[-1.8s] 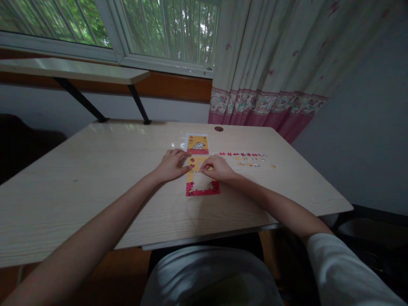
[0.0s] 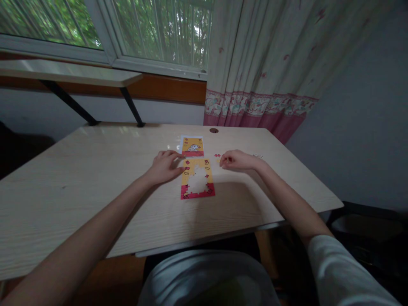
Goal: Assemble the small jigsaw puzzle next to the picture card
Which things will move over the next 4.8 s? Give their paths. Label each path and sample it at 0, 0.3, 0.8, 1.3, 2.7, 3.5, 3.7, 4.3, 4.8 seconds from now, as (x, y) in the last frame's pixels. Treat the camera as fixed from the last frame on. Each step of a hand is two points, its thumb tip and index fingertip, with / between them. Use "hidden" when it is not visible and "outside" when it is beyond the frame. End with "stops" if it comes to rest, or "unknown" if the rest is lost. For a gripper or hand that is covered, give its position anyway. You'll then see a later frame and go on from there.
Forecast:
yellow jigsaw piece: (267, 166) (267, 166) (266, 167) (262, 166) (232, 160) (200, 171) (199, 169) stops
left hand: (184, 167)/(184, 158) (184, 167)/(183, 158) (183, 166)/(182, 158) (183, 166)/(183, 158) (183, 167)/(184, 160) (200, 170)/(199, 173) (197, 167)/(196, 171) (187, 166)/(190, 166) (183, 170)/(191, 169)
right hand: (226, 167)/(221, 167) (265, 164)/(266, 162) (264, 171)/(267, 168) (261, 168)/(266, 168) (233, 161)/(233, 159) (200, 172)/(201, 169) (200, 171)/(199, 166) (206, 165)/(205, 161) (201, 167)/(201, 165)

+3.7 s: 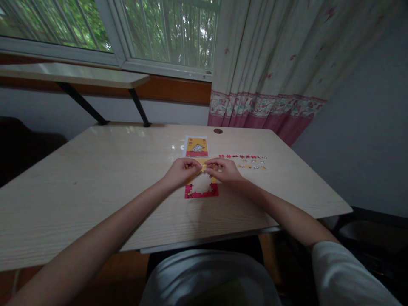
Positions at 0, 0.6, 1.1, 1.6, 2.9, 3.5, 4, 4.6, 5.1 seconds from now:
left hand: (201, 167)/(200, 171) (191, 166)/(194, 165) (187, 169)/(195, 169) (191, 168)/(199, 167) (194, 171)/(198, 168) (192, 171)/(199, 170) (190, 170)/(199, 169) (189, 171)/(190, 164) (190, 172)/(190, 163)
right hand: (204, 171)/(204, 166) (210, 165)/(209, 161) (205, 167)/(205, 165) (204, 168)/(203, 165) (204, 167)/(204, 168) (207, 169)/(204, 168) (207, 170)/(203, 168) (214, 172)/(212, 164) (214, 172)/(212, 163)

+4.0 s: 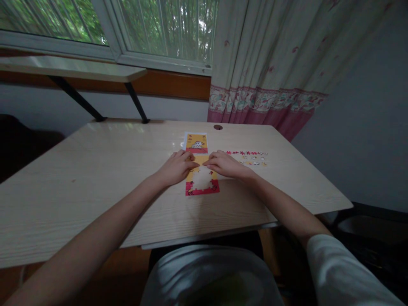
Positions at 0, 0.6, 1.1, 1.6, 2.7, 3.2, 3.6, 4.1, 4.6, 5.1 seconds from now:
left hand: (190, 167)/(199, 165) (189, 167)/(190, 160) stops
right hand: (208, 166)/(204, 165) (214, 168)/(212, 160) (214, 168)/(212, 159) (217, 164)/(216, 158) (263, 153)/(263, 155) (269, 156)/(268, 158) (269, 157)/(269, 158) (257, 160)/(260, 160) (251, 166)/(251, 163) (250, 166)/(250, 163)

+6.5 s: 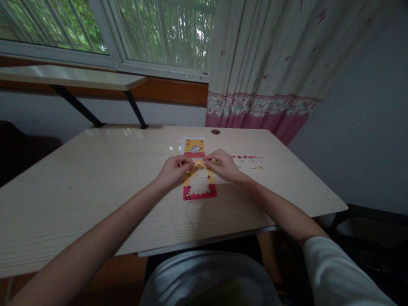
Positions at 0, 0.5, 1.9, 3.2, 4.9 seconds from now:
yellow jigsaw piece: (200, 162) (199, 163) (202, 171) stops
left hand: (194, 164)/(194, 166) (195, 164)/(195, 166) (190, 173)/(195, 173) (189, 173)/(196, 172) (184, 169)/(188, 168)
right hand: (204, 163)/(203, 162) (202, 165)/(202, 164) (203, 171)/(202, 171) (210, 172)/(209, 167) (266, 159)/(268, 161)

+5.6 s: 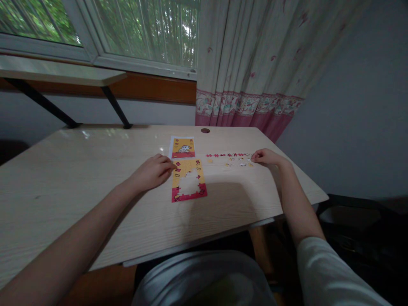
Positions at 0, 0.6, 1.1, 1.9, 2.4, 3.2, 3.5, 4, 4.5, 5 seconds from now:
yellow jigsaw piece: (210, 162) (210, 162) (210, 162) (191, 170) (189, 169) (195, 170) stops
left hand: (171, 170)/(176, 169) (173, 170)/(178, 170) (174, 171)/(178, 170) (188, 170)/(189, 173) (185, 168)/(186, 171) (179, 171)/(187, 171) (182, 172)/(191, 172) (185, 173)/(192, 172) (178, 172)/(187, 170) (175, 172)/(182, 173)
right hand: (253, 161)/(254, 162) (238, 157)/(237, 158) (211, 162)/(209, 162) (190, 171)/(193, 166) (190, 173)/(189, 167) (197, 171)/(195, 169) (196, 172)/(195, 169) (198, 171)/(196, 173) (201, 168)/(196, 170) (201, 181)/(197, 169)

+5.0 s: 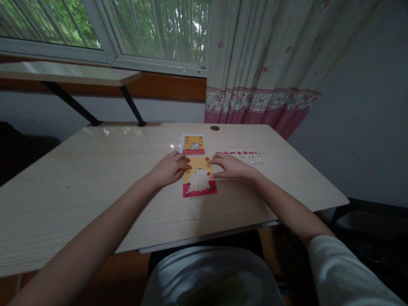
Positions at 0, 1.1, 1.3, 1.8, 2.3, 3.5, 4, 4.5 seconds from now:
right hand: (211, 178)/(207, 165) (211, 177)/(208, 164) (211, 177)/(208, 164) (211, 177)/(208, 164) (212, 176)/(208, 163) (206, 175)/(201, 169) (247, 146)/(246, 147) (266, 150)/(266, 150)

